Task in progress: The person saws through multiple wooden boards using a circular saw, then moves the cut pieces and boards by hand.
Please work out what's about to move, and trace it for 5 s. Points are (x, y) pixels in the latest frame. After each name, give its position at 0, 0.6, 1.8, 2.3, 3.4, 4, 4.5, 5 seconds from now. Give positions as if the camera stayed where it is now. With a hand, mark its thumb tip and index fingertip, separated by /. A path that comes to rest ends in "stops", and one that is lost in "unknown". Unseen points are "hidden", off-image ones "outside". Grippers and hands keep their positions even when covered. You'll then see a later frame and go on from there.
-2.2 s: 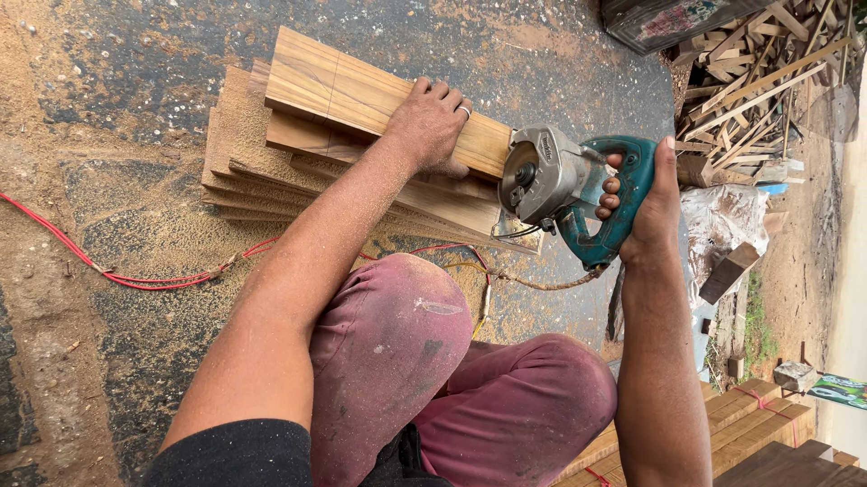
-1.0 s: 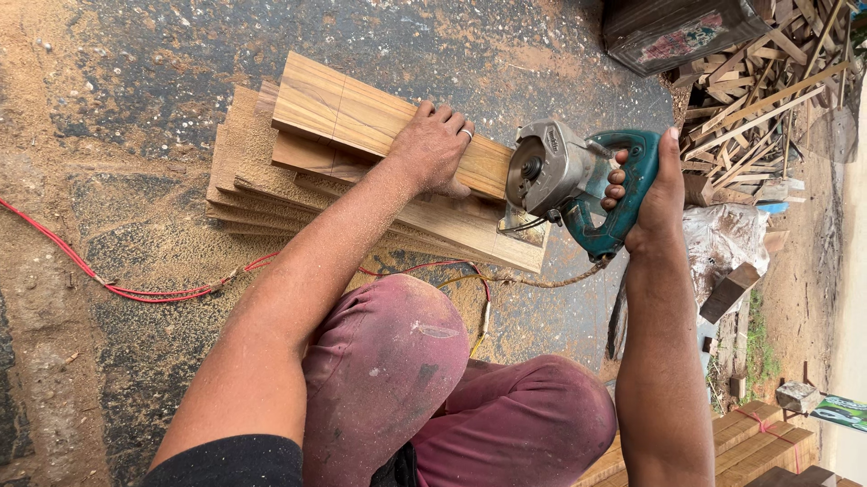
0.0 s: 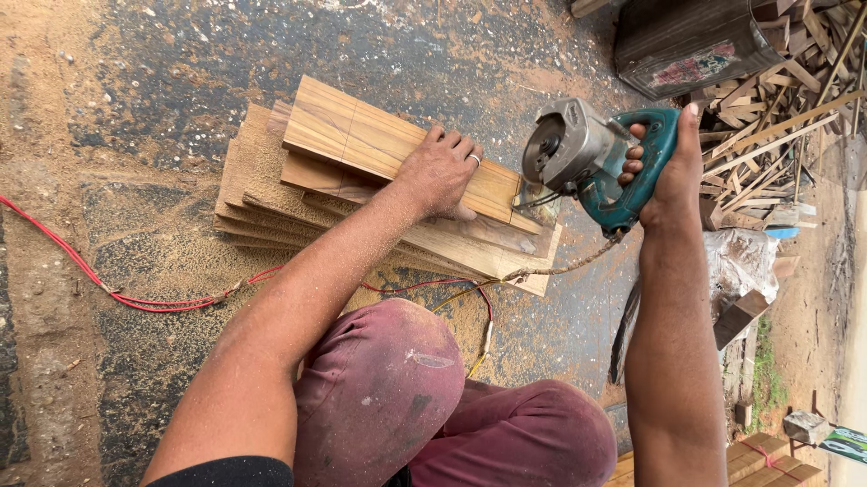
teal and silver circular saw: (596, 160) (645, 295) (686, 326) (695, 332) (583, 292) (584, 284) (586, 282) (586, 277)
light golden wooden board: (410, 156) (411, 208) (380, 179) (387, 168) (429, 164) stops
left hand: (470, 228)/(472, 151) (454, 256)/(475, 191) (385, 172)/(430, 159) (356, 220)/(425, 171) (475, 225)/(466, 148) stops
right hand: (700, 109)/(638, 133) (778, 293)/(696, 281) (811, 331)/(733, 313) (821, 343)/(741, 325) (683, 272)/(619, 269) (684, 264)/(622, 264) (689, 257)/(625, 260) (690, 254)/(626, 256)

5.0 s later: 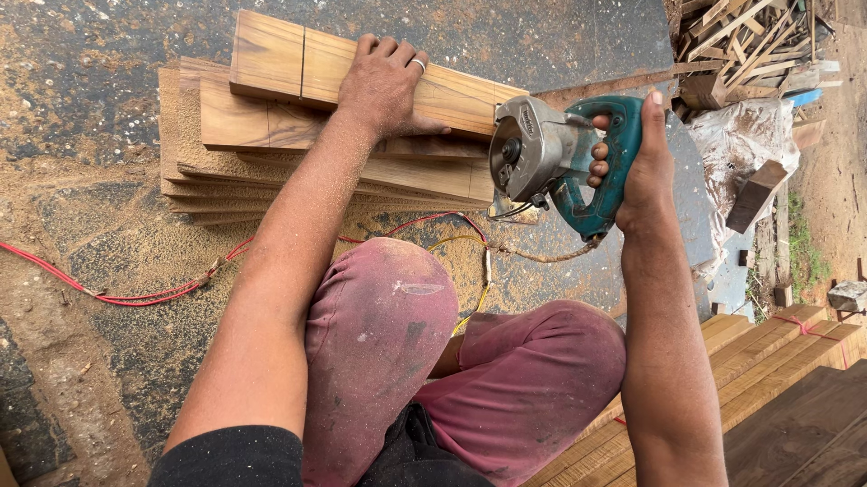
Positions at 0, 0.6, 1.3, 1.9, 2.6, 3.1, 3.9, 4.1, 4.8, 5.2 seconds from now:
teal and silver circular saw: (562, 157) (563, 150) (561, 145) (562, 131) (562, 119) (561, 110) (559, 92) (559, 88) (560, 48) (603, 121)
light golden wooden board: (381, 84) (378, 84) (375, 83) (372, 83) (373, 85) (371, 83) (369, 84) (368, 84) (360, 86) (371, 85)
right hand: (661, 99)/(601, 125) (665, 90)/(607, 122) (662, 82)/(601, 111) (661, 63)/(601, 99) (660, 46)/(599, 83) (660, 34)/(604, 78) (656, 10)/(603, 57) (654, 7)/(601, 52) outside/(602, 15) (703, 74)/(652, 97)

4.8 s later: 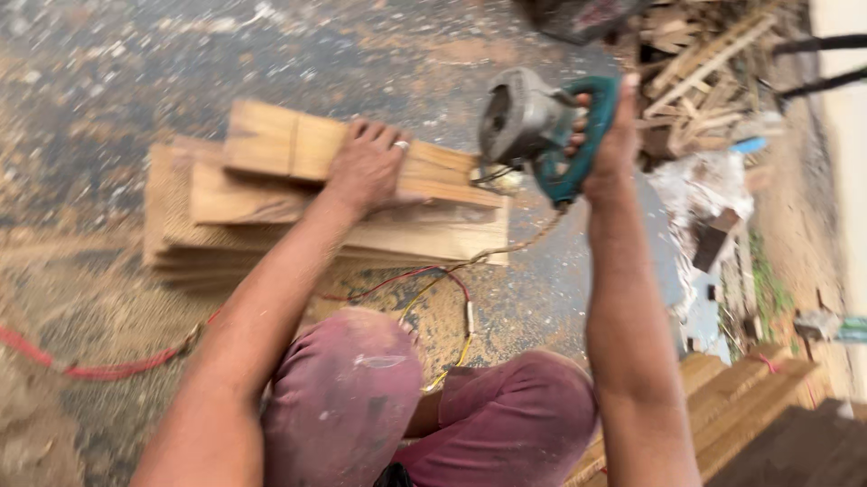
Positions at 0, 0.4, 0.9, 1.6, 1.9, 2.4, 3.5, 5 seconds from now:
teal and silver circular saw: (546, 131) (586, 197) (625, 228) (567, 234) (532, 224) (514, 221) (516, 206) (517, 190)
light golden wooden board: (359, 158) (370, 159) (328, 136) stops
left hand: (429, 209)/(403, 135) (430, 207)/(423, 142) (361, 176)/(355, 124) (389, 197)/(385, 111) (407, 191)/(391, 112) (422, 186)/(390, 116) stops
right hand: (636, 84)/(582, 104) (674, 163)/(629, 176) (694, 194)/(663, 204) (628, 194)/(603, 200) (628, 176)/(568, 191) (598, 175)/(549, 191) (600, 157)/(553, 178) (598, 133)/(552, 160)

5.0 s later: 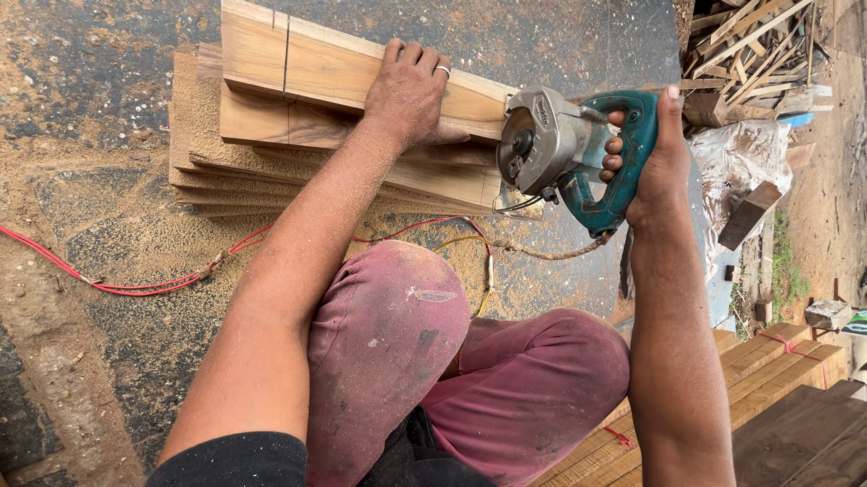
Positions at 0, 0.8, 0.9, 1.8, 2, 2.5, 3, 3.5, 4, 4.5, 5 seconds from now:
teal and silver circular saw: (574, 152) (576, 135) (577, 133) (580, 110) (581, 106) (581, 91) (585, 43) (647, 177) (660, 213) (668, 201) (655, 196)
light golden wooden board: (373, 81) (375, 80) (376, 80) (379, 82) (379, 81) (378, 81) (374, 87) (387, 100) (355, 115) (366, 82) (309, 110)
brown dark-grained wooden board: (325, 131) (325, 131) (325, 131) (325, 131) (325, 131) (325, 131) (325, 131) (325, 131) (380, 159) (367, 129) (386, 86)
left hand: (466, 141)/(436, 59) (466, 140)/(433, 64) (466, 140)/(433, 64) (466, 141)/(435, 62) (467, 142)/(435, 62) (467, 143)/(434, 61) (459, 146)/(429, 66) (433, 170)/(451, 67) (395, 176)/(409, 103) (397, 147)/(401, 91) (422, 143)/(427, 56)
right hand: (681, 92)/(618, 121) (685, 70)/(619, 102) (685, 67)/(619, 99) (685, 36)/(628, 81) (685, 31)/(628, 75) (685, 10)/(625, 55) outside/(636, 7) (792, 155)/(713, 165) (798, 209)/(732, 213) (805, 200)/(735, 199) (739, 175)/(711, 180)

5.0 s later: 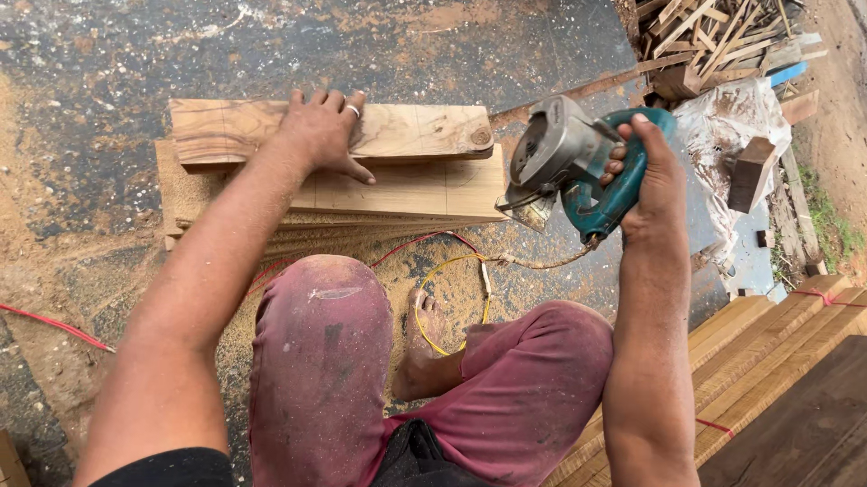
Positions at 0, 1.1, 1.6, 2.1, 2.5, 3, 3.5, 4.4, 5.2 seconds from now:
teal and silver circular saw: (580, 162) (476, 170) (474, 164) (473, 159) (472, 158) (472, 154) (471, 147) (471, 132) (467, 108)
right hand: (640, 122)/(625, 134) (541, 103)/(507, 139) (537, 96)/(502, 127) (535, 89)/(502, 125) (537, 87)/(502, 122) (534, 82)/(501, 117) (533, 71)/(501, 110) (530, 50)/(497, 93) (521, 21)/(493, 70)

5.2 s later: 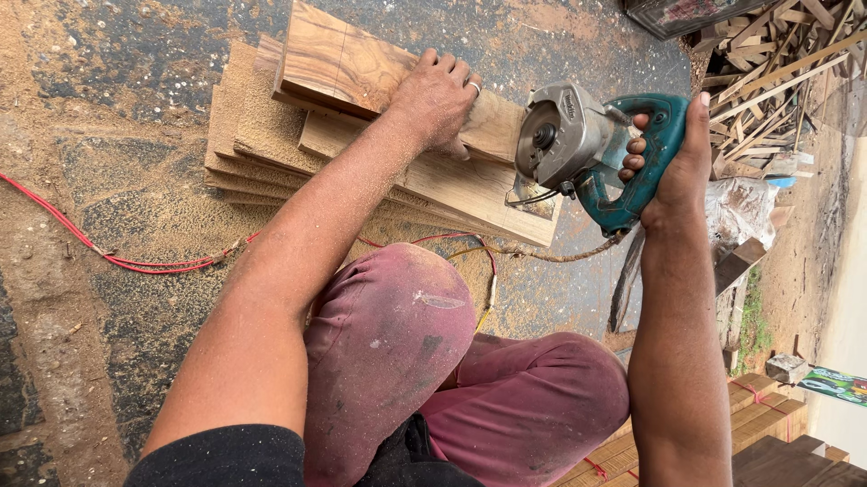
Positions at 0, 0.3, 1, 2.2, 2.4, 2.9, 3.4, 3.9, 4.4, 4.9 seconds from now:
teal and silver circular saw: (597, 149) (597, 141) (600, 118) (617, 272) (592, 246) (568, 226) (567, 217) (569, 208) (573, 202) (575, 199)
left hand: (459, 164)/(466, 78) (459, 165)/(465, 78) (458, 166)/(465, 80) (445, 158)/(441, 76) (454, 163)/(450, 83) (454, 164)/(452, 74) stops
right hand: (712, 97)/(643, 124) (713, 86)/(648, 117) (713, 57)/(649, 91) (755, 265)/(672, 251) (714, 226)/(641, 226) (679, 200)/(611, 202) (677, 186)/(608, 192) (679, 179)/(612, 186) (684, 170)/(615, 179) (685, 162)/(617, 175)

